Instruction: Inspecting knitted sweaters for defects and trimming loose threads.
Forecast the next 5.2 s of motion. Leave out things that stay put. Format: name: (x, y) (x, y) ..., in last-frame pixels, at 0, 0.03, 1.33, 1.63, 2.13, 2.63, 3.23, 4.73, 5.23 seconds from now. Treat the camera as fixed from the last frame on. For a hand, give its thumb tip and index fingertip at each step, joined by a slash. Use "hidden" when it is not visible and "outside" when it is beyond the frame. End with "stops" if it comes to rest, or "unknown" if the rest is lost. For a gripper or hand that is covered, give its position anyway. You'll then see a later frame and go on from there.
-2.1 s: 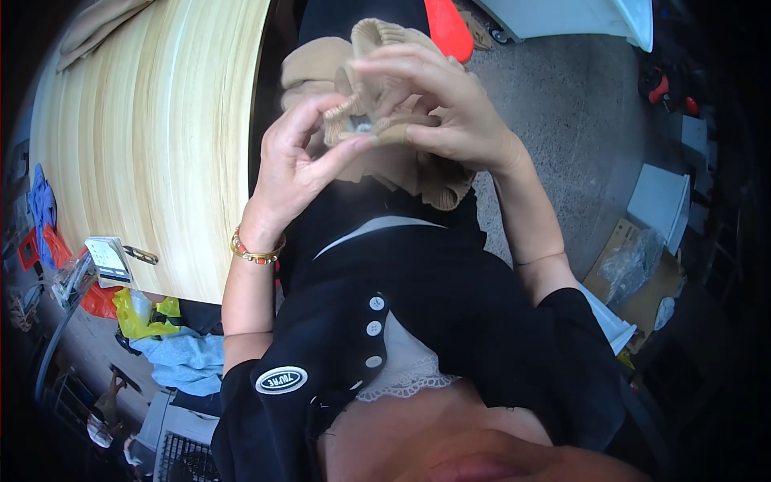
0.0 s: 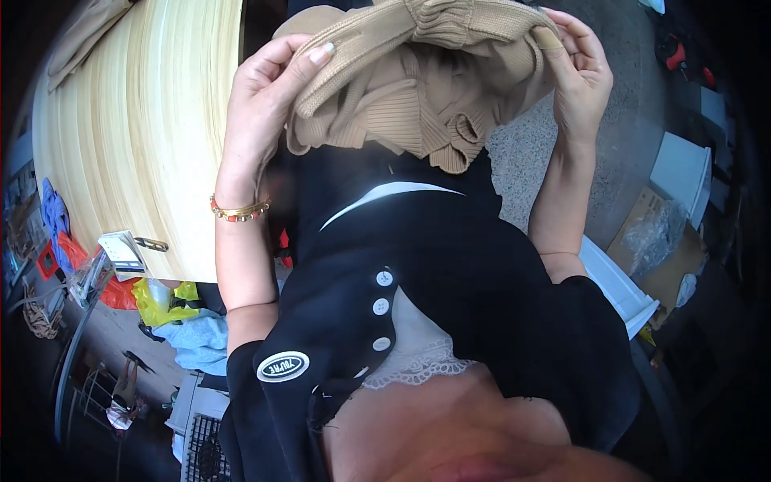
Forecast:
tan knitted cardigan: (416, 78) (416, 79) (377, 86) (374, 89) (373, 88) (374, 91) (382, 88) (376, 87) (363, 91)
left hand: (324, 51)/(333, 50) (327, 52)/(332, 48) (376, 95)/(352, 53) (357, 97)/(343, 60) (360, 99)/(351, 70) (356, 84)/(355, 66) (340, 64)/(331, 52) (352, 97)/(340, 50) (362, 105)/(334, 62)
right hand: (550, 35)/(547, 10) (550, 35)/(548, 11) (398, 86)/(376, 75) (387, 93)/(369, 76) (391, 90)/(377, 54) (382, 80)/(376, 53) (443, 93)/(434, 65) (416, 105)/(387, 87) (391, 98)/(366, 74)

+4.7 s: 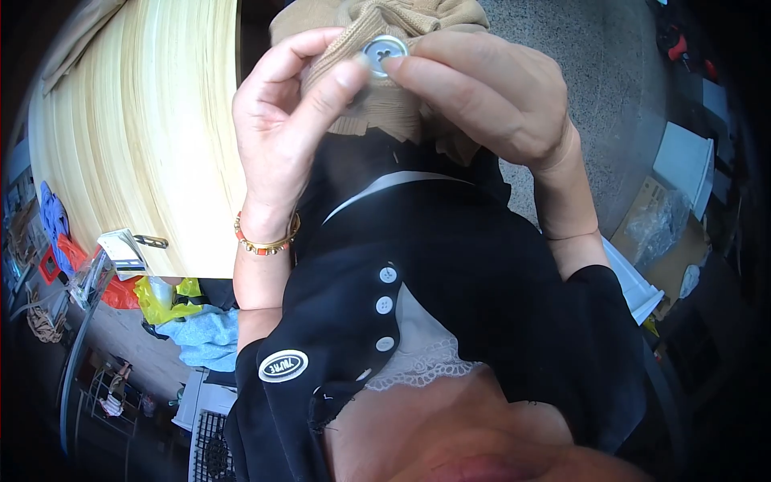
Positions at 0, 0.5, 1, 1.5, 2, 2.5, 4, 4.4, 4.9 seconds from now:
tan knitted cardigan: (383, 66) (368, 72) (369, 79) (371, 79) (375, 78) (371, 76) (421, 62) (388, 55) (370, 63)
left hand: (357, 77)/(343, 29) (367, 88)/(336, 43) (348, 84)/(323, 48) (355, 95)/(339, 60) (350, 86)/(343, 62) (329, 69)/(338, 53) (315, 47)/(300, 26) (371, 62)/(378, 39) (390, 94)/(367, 50)
right hand: (425, 86)/(395, 65) (399, 78)/(371, 53) (369, 65)/(330, 25) (374, 77)/(362, 46) (387, 65)/(388, 40) (382, 67)/(378, 42) (588, 39)/(602, 10) (431, 119)/(414, 101) (412, 88)/(386, 65)

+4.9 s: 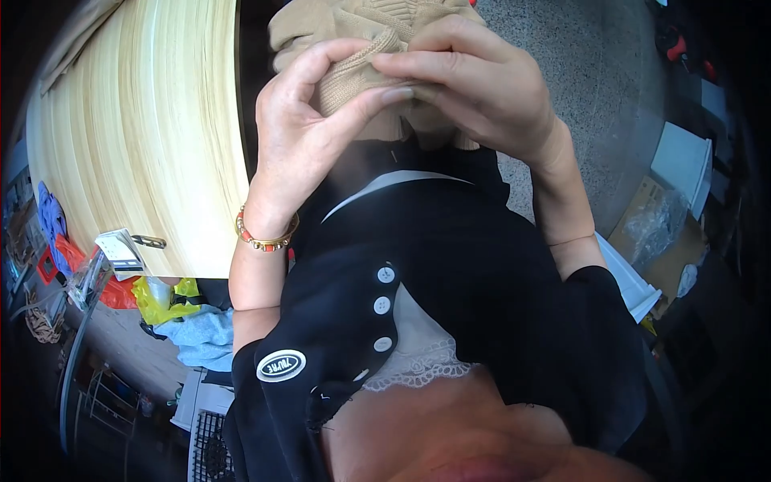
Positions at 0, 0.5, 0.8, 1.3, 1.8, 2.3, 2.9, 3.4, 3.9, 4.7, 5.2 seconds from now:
tan knitted cardigan: (371, 63) (367, 37) (372, 29) (354, 33) (357, 58) (381, 71) (377, 68) (388, 56) (383, 55) (385, 58) (375, 62)
left hand: (391, 94)/(368, 49) (366, 91)/(353, 61) (373, 105)/(372, 69) (372, 88)/(366, 62) (391, 64)/(382, 47) (410, 39)/(394, 27) (395, 30)/(378, 14) (373, 35)/(349, 27) (307, 78)/(309, 77) (363, 63)/(372, 54) (387, 111)/(352, 54)
right hand: (414, 88)/(388, 65) (409, 90)/(394, 72) (419, 100)/(385, 50) (418, 75)/(404, 49) (430, 54)/(428, 31) (440, 32)/(442, 8) (434, 44)/(435, 16) (480, 57)/(489, 52) (528, 42)/(519, 17) (414, 117)/(391, 100) (409, 91)/(387, 73)

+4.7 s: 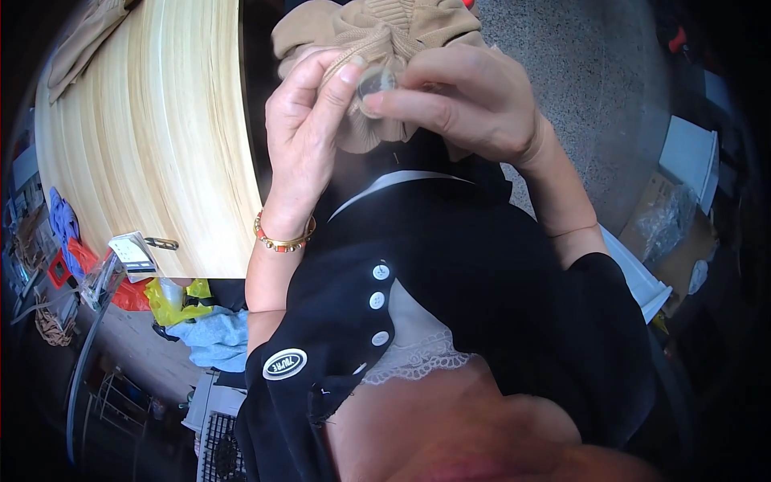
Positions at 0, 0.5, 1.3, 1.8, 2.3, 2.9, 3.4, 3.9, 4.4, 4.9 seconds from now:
tan knitted cardigan: (376, 63) (368, 67) (335, 66) (336, 68) (352, 63) (351, 58) (349, 58) (343, 42) (382, 56) (383, 60)
left hand: (356, 69)/(366, 60) (383, 113)/(347, 61) (380, 85)/(342, 49) (382, 88)/(357, 51) (387, 81)/(374, 50) (383, 69)/(376, 46) (382, 64)/(374, 48) (357, 55)/(347, 42) (344, 76)/(341, 59) (340, 64)/(327, 50)
right hand: (406, 117)/(382, 102) (401, 93)/(378, 77) (403, 69)/(365, 52) (406, 65)/(362, 10) (422, 66)/(414, 31) (418, 63)/(417, 33) (434, 60)/(414, 23) (407, 69)/(385, 29) (393, 81)/(365, 46) (431, 75)/(420, 58)

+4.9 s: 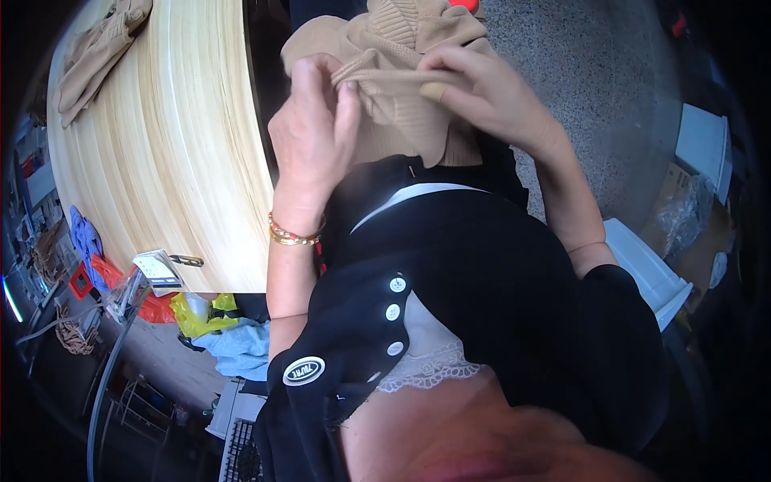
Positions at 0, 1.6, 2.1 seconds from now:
tan knitted cardigan: (392, 78) (367, 92) (362, 96)
left hand: (349, 85)/(336, 72) (382, 133)/(343, 82) (347, 117)/(323, 88)
right hand: (440, 90)/(428, 73) (397, 103)/(374, 95) (378, 104)/(351, 91)

